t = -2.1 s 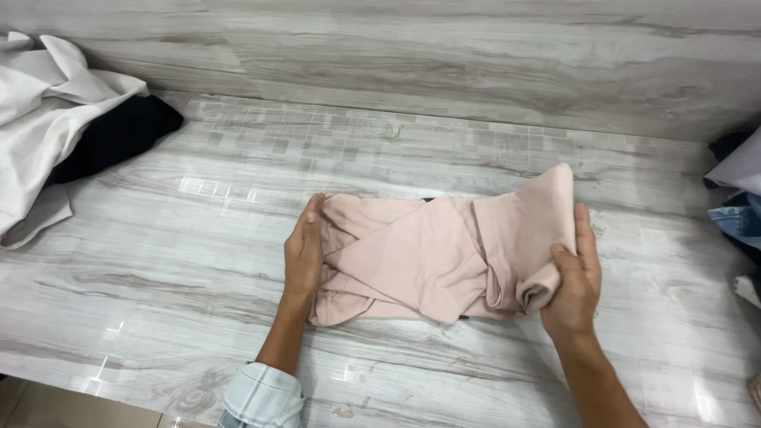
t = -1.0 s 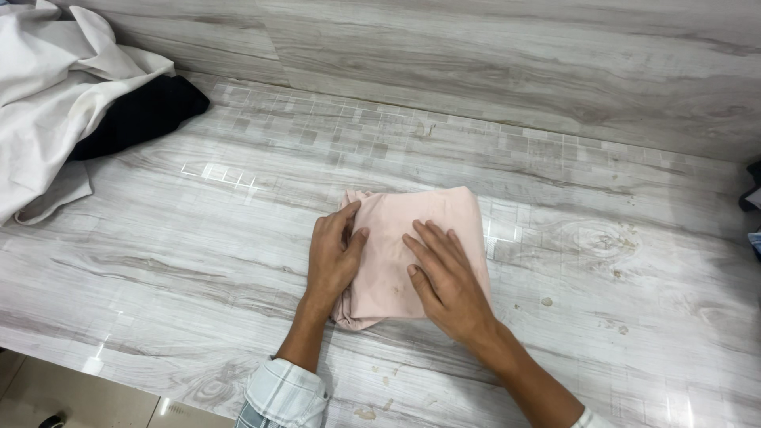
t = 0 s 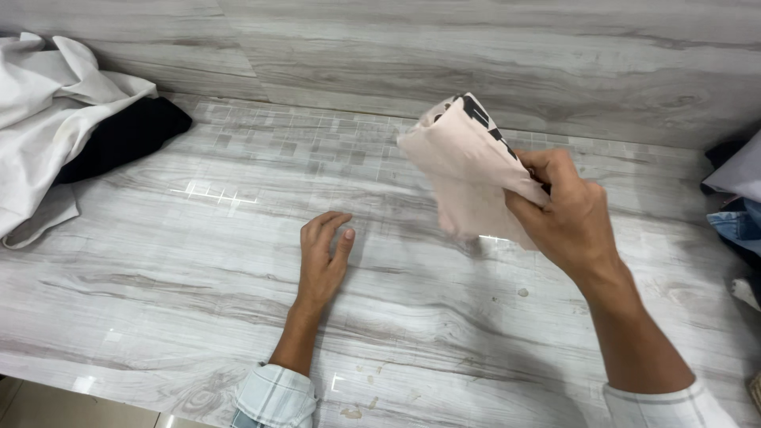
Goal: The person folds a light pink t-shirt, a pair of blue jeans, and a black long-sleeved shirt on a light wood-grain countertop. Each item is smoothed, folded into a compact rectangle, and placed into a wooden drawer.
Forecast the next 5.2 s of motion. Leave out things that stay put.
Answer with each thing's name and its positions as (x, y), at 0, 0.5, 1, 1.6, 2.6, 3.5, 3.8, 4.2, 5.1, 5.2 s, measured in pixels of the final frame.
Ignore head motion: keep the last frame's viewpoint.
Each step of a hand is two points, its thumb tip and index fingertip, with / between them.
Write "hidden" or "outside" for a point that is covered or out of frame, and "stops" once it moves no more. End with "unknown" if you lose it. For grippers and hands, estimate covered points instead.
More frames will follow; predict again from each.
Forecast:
light pink printed t-shirt: (473, 176) (443, 253) (445, 258) (446, 261) (440, 272) (440, 272) (440, 272) (442, 263) (506, 354) (523, 357)
left hand: (353, 231)/(353, 217) (360, 236)/(357, 223) (397, 192)/(389, 194) (387, 229)/(370, 237) (427, 261)/(408, 228) (423, 263)/(402, 228) (421, 263)/(409, 233) (399, 258)/(383, 243) (493, 338)/(478, 317) (513, 336)/(486, 290)
right hand: (510, 188)/(524, 168) (447, 335)/(447, 308) (492, 208)/(498, 203) (506, 241)/(516, 245) (468, 280)/(469, 247) (470, 280)/(478, 244) (469, 281)/(471, 247) (501, 289)/(506, 261) (569, 423)/(581, 393) outside/(589, 397)

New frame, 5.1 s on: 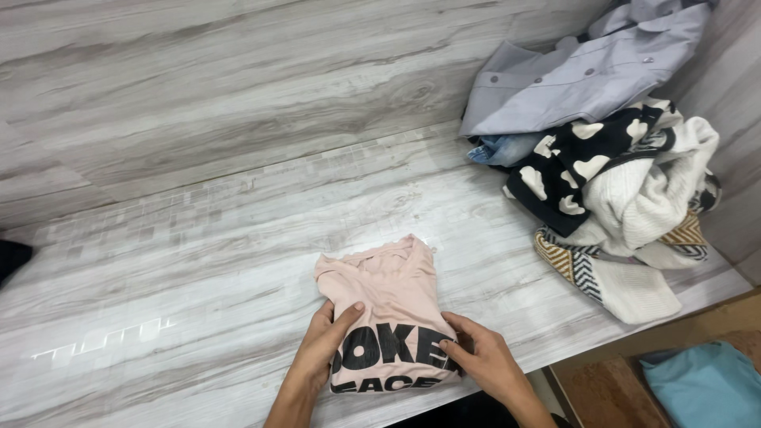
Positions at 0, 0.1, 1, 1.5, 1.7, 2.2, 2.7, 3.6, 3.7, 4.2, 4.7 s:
light pink printed t-shirt: (384, 319) (395, 314) (610, 259) outside outside hidden hidden hidden hidden hidden hidden
left hand: (361, 307)/(356, 303) (373, 298)/(352, 279) (559, 215)/(554, 189) outside outside unknown
right hand: (440, 342)/(446, 319) (453, 340)/(452, 319) (739, 260)/(673, 224) outside outside unknown

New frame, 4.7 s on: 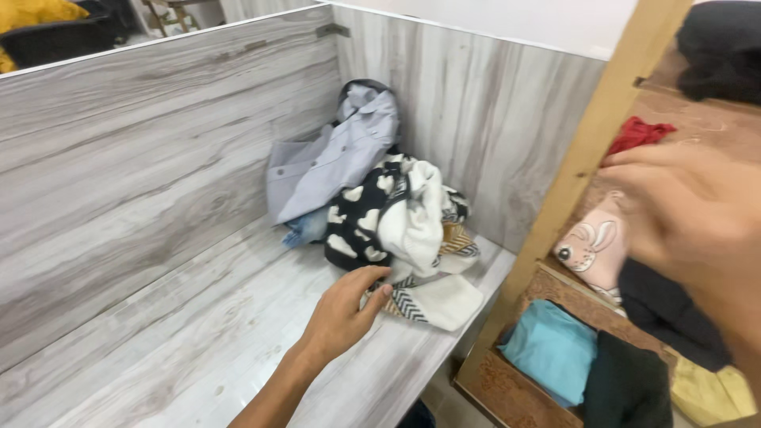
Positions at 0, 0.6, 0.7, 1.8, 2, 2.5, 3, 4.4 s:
blue jeans: (306, 228) (306, 228) (306, 228) (306, 228) (306, 228) (344, 179) (222, 214) (180, 207)
grey button-up shirt: (333, 152) (333, 152) (333, 152) (217, 349) (228, 354) outside outside outside
white knit sweater with patterned trim: (422, 238) (445, 232) (435, 238) (404, 292) stops
left hand: (389, 289)/(387, 270) (205, 384)/(219, 372) (196, 396)/(210, 384) (175, 374)/(185, 360) (194, 379)/(198, 370) outside outside (80, 244)/(82, 232)
right hand: (662, 182)/(654, 167) (442, 221)/(471, 193) (436, 197)/(458, 170) (319, 223)/(314, 211) (326, 199)/(337, 166) (336, 196)/(346, 185) (277, 187)/(276, 181) (187, 264)/(158, 231)

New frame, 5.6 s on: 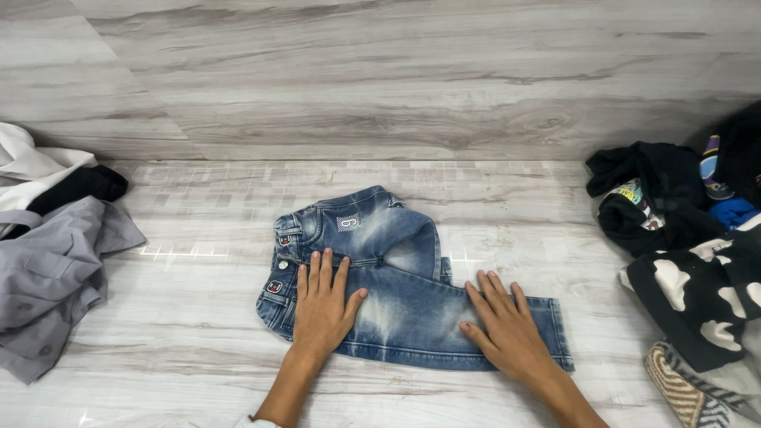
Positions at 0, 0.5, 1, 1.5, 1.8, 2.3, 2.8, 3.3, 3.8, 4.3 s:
blue jeans: (398, 291) (394, 307) (394, 305) (382, 296) (382, 296) (382, 296) (382, 296) (406, 311) (426, 261) (411, 265)
left hand: (363, 289)/(343, 258) (337, 265)/(329, 267) (336, 258)/(331, 255) (360, 255)/(353, 228) (365, 259)/(355, 228) (373, 272)/(364, 236) (370, 314)/(355, 289) (301, 386)/(294, 362) (291, 263)/(283, 261) (359, 256)/(342, 231)
right hand: (464, 321)/(469, 284) (447, 260)/(446, 250) (533, 235)/(547, 211) (466, 245)/(473, 212) (474, 248)/(474, 215) (478, 262)/(473, 231) (507, 310)/(504, 287) (560, 415)/(540, 370) (563, 239)/(584, 205) (497, 248)/(503, 222)

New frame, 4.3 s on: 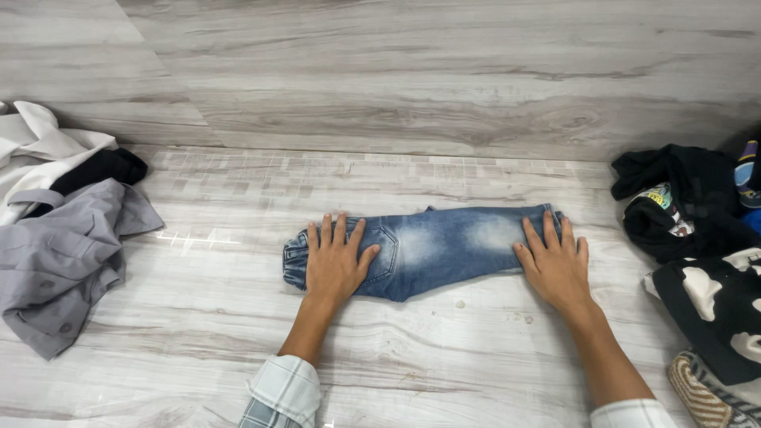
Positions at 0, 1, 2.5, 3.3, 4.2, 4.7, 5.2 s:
blue jeans: (422, 250) (422, 250) (422, 250) (422, 250) (436, 263) (403, 262) (397, 265)
left hand: (377, 246)/(360, 219) (401, 252)/(388, 227) (573, 287)/(567, 260) (573, 282)/(575, 272) (445, 267)/(439, 242) (434, 259)/(429, 231) (456, 283)/(453, 248)
right hand: (516, 247)/(523, 221) (427, 261)/(433, 229) (601, 251)/(588, 242) (626, 251)/(581, 246) (573, 262)/(583, 232) (450, 268)/(442, 240) (481, 249)/(484, 215)

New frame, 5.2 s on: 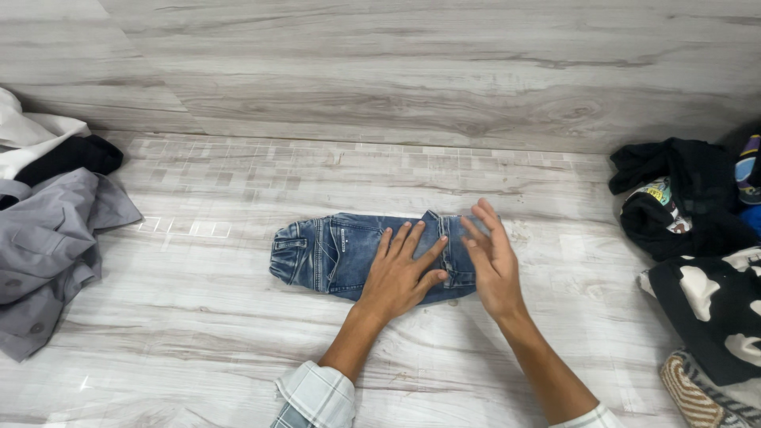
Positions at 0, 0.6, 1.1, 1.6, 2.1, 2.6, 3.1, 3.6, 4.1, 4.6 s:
blue jeans: (386, 256) (386, 256) (386, 256) (377, 256) (366, 258) (353, 258) (358, 255) (461, 257) (433, 263) (426, 265)
left hand: (448, 274)/(445, 238) (443, 269)/(444, 240) (477, 297)/(463, 249) (451, 270)/(446, 238) (381, 257)/(382, 224) (374, 261)/(367, 232) (399, 275)/(399, 227) (383, 247)/(372, 217) (375, 256)/(370, 235) (376, 263)/(382, 236)
right hand: (474, 239)/(478, 204) (458, 249)/(462, 224) (492, 251)/(492, 227) (480, 263)/(490, 225) (417, 280)/(442, 226) (390, 290)/(391, 252) (380, 308)/(407, 242) (530, 240)/(544, 221) (425, 271)/(403, 249) (409, 273)/(404, 234)

